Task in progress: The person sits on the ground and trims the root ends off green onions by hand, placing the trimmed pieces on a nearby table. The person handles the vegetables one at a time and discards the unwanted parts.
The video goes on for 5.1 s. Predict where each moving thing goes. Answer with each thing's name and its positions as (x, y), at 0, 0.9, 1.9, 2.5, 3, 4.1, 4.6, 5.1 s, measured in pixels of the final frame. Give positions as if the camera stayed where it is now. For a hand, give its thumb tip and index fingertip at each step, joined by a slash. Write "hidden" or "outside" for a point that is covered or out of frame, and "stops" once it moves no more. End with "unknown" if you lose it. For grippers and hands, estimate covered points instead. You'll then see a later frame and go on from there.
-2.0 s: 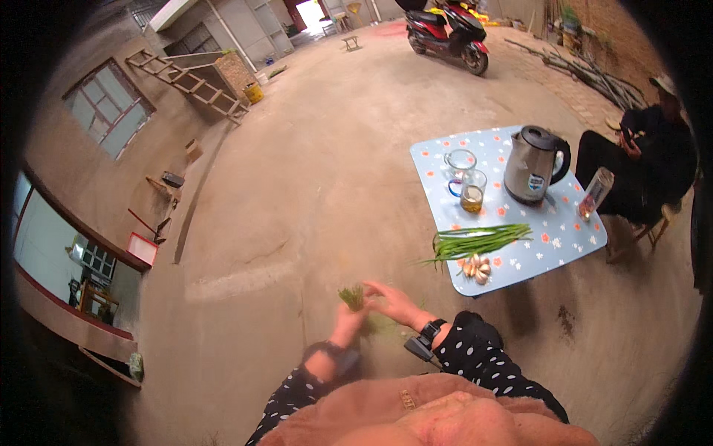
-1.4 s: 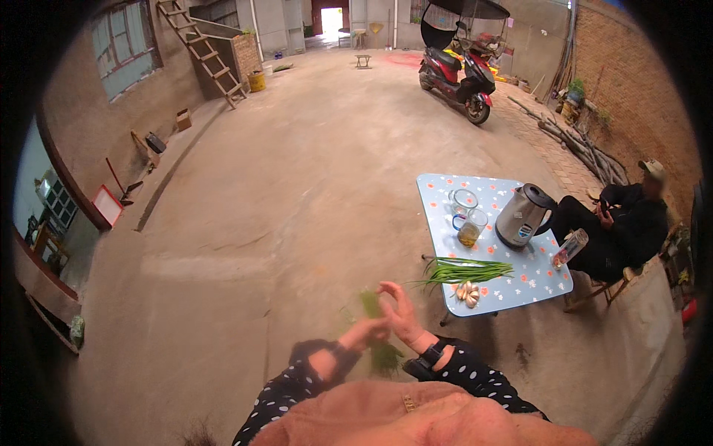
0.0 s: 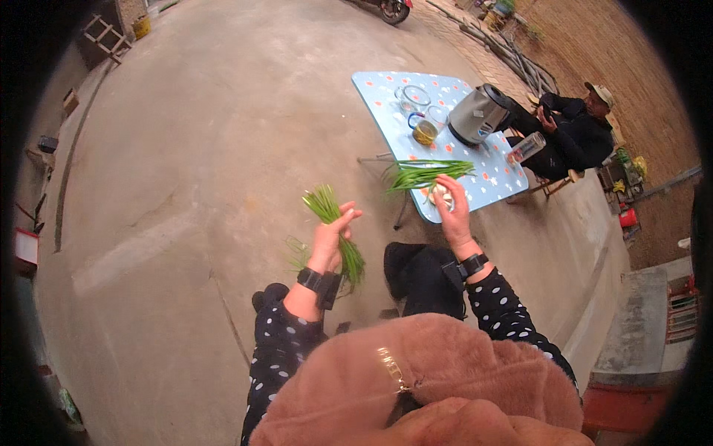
bunch of green onions: (335, 232) (338, 232) (361, 228) (361, 238) stops
left hand: (352, 212)/(353, 204) (352, 212)/(353, 205) (381, 228)/(379, 228) (378, 230)/(383, 231) (367, 219)/(384, 224) (371, 228)/(379, 230) (380, 236)/(378, 241) (359, 214)/(369, 222)
right hand: (433, 196)/(437, 181) (430, 198)/(433, 191) (373, 205)/(369, 203) (385, 203)/(372, 207) (395, 195)/(378, 199) (388, 191)/(376, 199) (373, 210)/(372, 199) (389, 200)/(386, 196)

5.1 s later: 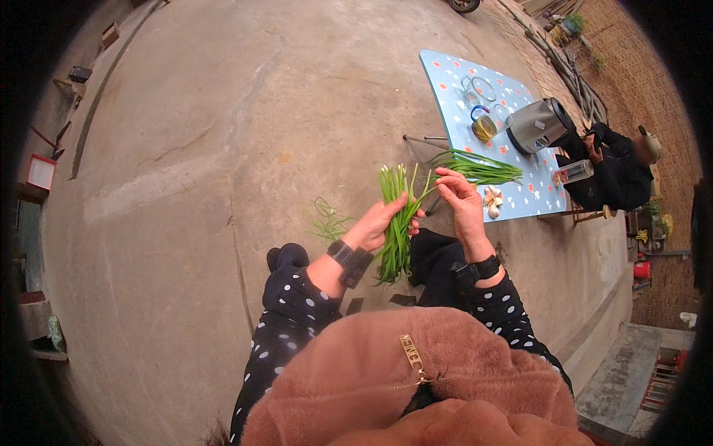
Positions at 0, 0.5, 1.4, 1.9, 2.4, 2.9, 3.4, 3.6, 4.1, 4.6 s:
bunch of green onions: (397, 221) (404, 207) (384, 214) (381, 219) (379, 229) (412, 225) (385, 221) (365, 206) (356, 142) (435, 140)
single green onion stalk: hidden hidden hidden hidden hidden (421, 208) (414, 201) (412, 219) (435, 266) (441, 273)
left hand: (407, 194)/(414, 205) (418, 213)/(416, 207) (414, 211)/(402, 195) (404, 220)/(401, 202) (411, 231)/(405, 227) (421, 230)/(427, 207) (403, 198)/(408, 196) (382, 185)/(380, 188) (411, 147)/(419, 138) (464, 144)/(467, 139)
right hand: (440, 188)/(438, 183) (426, 194)/(429, 175) (428, 202)/(427, 193) (424, 207)/(430, 201) (427, 212)/(432, 207) (441, 194)/(439, 195) (441, 192)/(438, 191) (460, 196)/(454, 198) (436, 216)/(429, 218) (440, 227)/(431, 228)

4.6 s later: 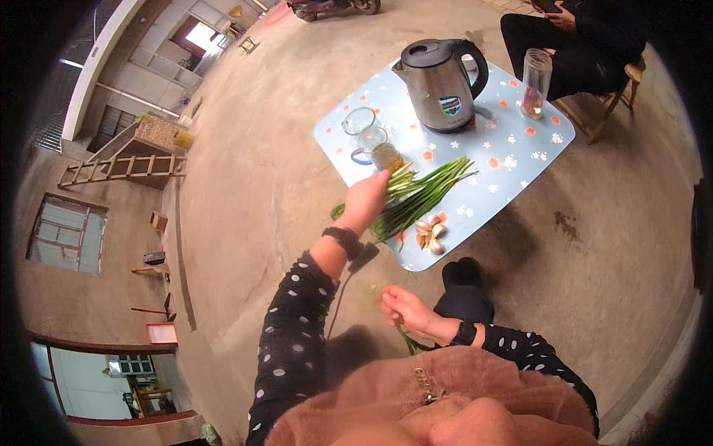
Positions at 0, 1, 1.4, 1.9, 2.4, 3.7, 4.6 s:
bunch of green onions: (377, 195) (396, 179) stops
single green onion stalk: (405, 337) (420, 332) (421, 335) (419, 339) (423, 334) (409, 331) (377, 359)
left hand: (383, 190)/(384, 181) (412, 167)/(413, 162) (419, 171)/(429, 140) (346, 207)/(352, 182) (231, 346)/(226, 335) (353, 417)/(348, 412) (379, 344)/(388, 344)
right hand: (385, 296)/(376, 301) (392, 297)/(385, 303) (393, 297)/(385, 304) (398, 297)/(393, 304) (408, 286)/(402, 289) (396, 295)/(396, 293) (381, 336)/(378, 337)

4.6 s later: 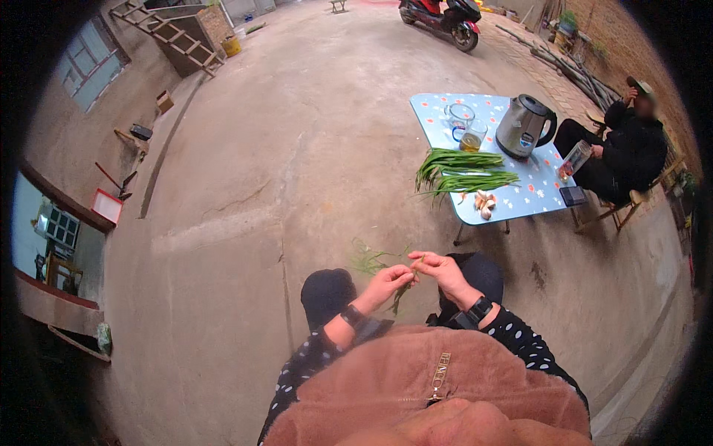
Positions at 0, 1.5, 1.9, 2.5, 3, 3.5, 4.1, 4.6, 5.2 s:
single green onion stalk: (401, 290) (441, 245) (454, 245) (407, 264) (407, 274) (409, 275) (456, 230) (443, 243) (407, 270)
left hand: (411, 274)/(416, 279) (406, 268)/(409, 269) (385, 242)/(397, 249) (393, 249)/(399, 239) (405, 264)/(410, 263) (406, 259)/(408, 267) (406, 261)/(409, 270) (385, 238)/(390, 235) (409, 266)/(413, 265)
right hand: (419, 266)/(413, 268) (497, 199)/(488, 200) (501, 202)/(490, 208) (424, 236)/(421, 241) (409, 248)/(410, 252) (412, 249)/(412, 254) (514, 181)/(509, 187) (470, 203)/(464, 210) (413, 239)/(413, 246)

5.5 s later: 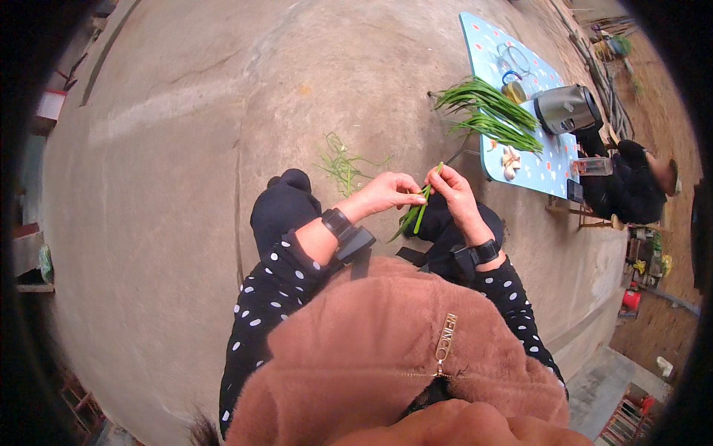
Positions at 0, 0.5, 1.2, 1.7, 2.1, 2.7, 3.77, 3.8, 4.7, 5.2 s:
single green onion stalk: (418, 207) (417, 204) (481, 184) (517, 176) (442, 204) (425, 234) (424, 170) (423, 172) (420, 162) (419, 159)
left hand: (422, 202)/(419, 200) (422, 199)/(426, 208) (422, 215)/(413, 225) (399, 196)/(386, 201) (396, 172)/(399, 172) (393, 150)/(417, 146) (455, 151)/(459, 155) (454, 153)/(459, 157) (432, 154)/(437, 150) (433, 154)/(430, 151)
right hand: (432, 174)/(429, 180) (435, 176)/(431, 182) (555, 152)/(545, 151) (573, 164)/(563, 164) (486, 164)/(474, 174) (403, 170)/(401, 165) (463, 140)/(450, 137) (466, 141)/(453, 138) (448, 134)/(443, 129) (457, 134)/(451, 133)

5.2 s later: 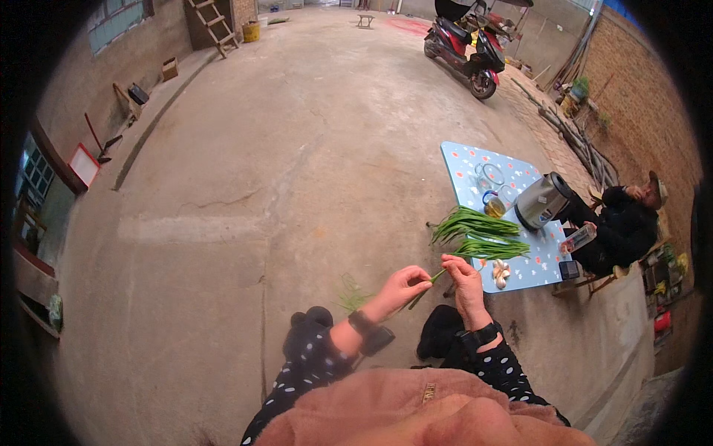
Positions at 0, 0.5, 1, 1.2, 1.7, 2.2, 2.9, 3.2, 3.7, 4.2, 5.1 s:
single green onion stalk: (420, 292) (415, 300) (423, 287) (416, 296) (416, 306) (413, 296) (440, 281) (467, 268) (434, 301) (424, 311) (435, 293)
left hand: (430, 286)/(428, 283) (426, 290)/(424, 287) (429, 292)/(426, 293) (429, 289)/(425, 279) (427, 291)/(428, 289) (421, 277)/(427, 277) (423, 282)/(426, 278) (414, 271)/(414, 273) (427, 284)/(435, 279) (428, 293)/(433, 291) (430, 286)/(431, 293)
right hand: (448, 265)/(443, 265) (436, 274)/(432, 274) (447, 264)/(443, 265) (433, 268)/(434, 268) (434, 267)/(432, 270) (432, 267)/(425, 267) (486, 248)/(479, 250) (525, 244)/(515, 241) (453, 265)/(441, 269) (442, 271)/(434, 280) (476, 252)/(467, 257)

